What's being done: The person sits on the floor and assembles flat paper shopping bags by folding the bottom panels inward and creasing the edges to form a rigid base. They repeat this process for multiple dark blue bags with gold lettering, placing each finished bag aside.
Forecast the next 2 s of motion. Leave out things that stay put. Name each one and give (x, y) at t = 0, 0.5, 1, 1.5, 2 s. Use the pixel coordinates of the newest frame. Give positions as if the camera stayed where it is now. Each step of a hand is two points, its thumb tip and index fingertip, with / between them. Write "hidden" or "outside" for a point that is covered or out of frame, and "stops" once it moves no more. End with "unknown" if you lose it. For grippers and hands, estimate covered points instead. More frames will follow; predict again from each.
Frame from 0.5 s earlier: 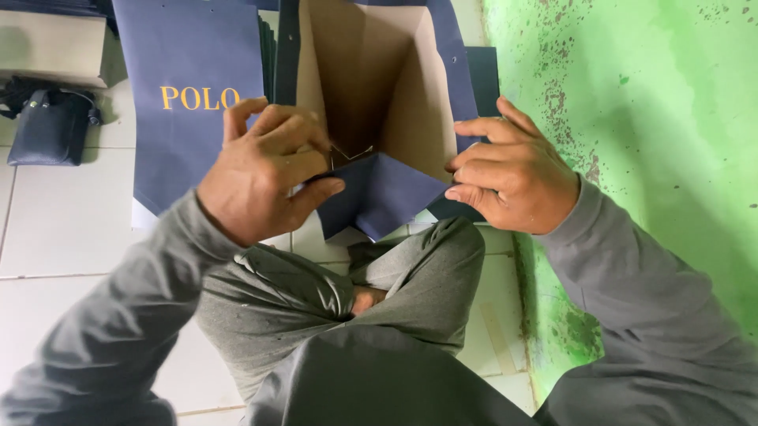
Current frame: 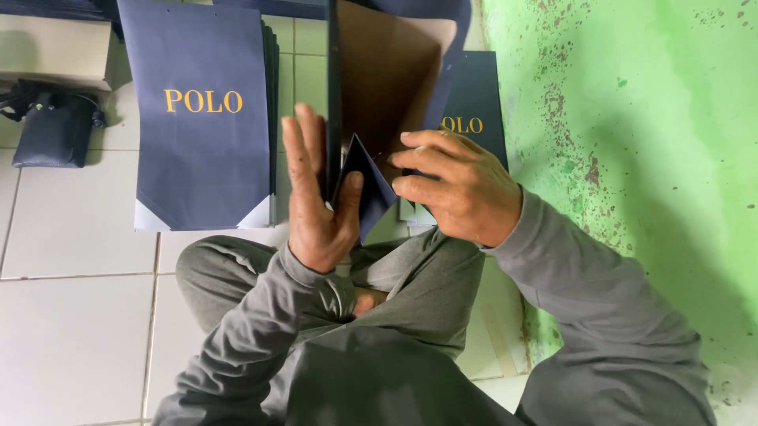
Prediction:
dark blue POLO paper bag: (385, 106) (375, 87) (424, 100) (373, 122) (374, 138)
left hand: (355, 170)/(292, 120) (375, 197)/(362, 146) (344, 186)/(340, 175) (268, 146)/(268, 128) (282, 128)/(281, 115)
right hand: (404, 180)/(391, 186) (365, 167)/(351, 170) (341, 162)/(348, 165) (463, 100)/(475, 50) (441, 172)/(440, 120)

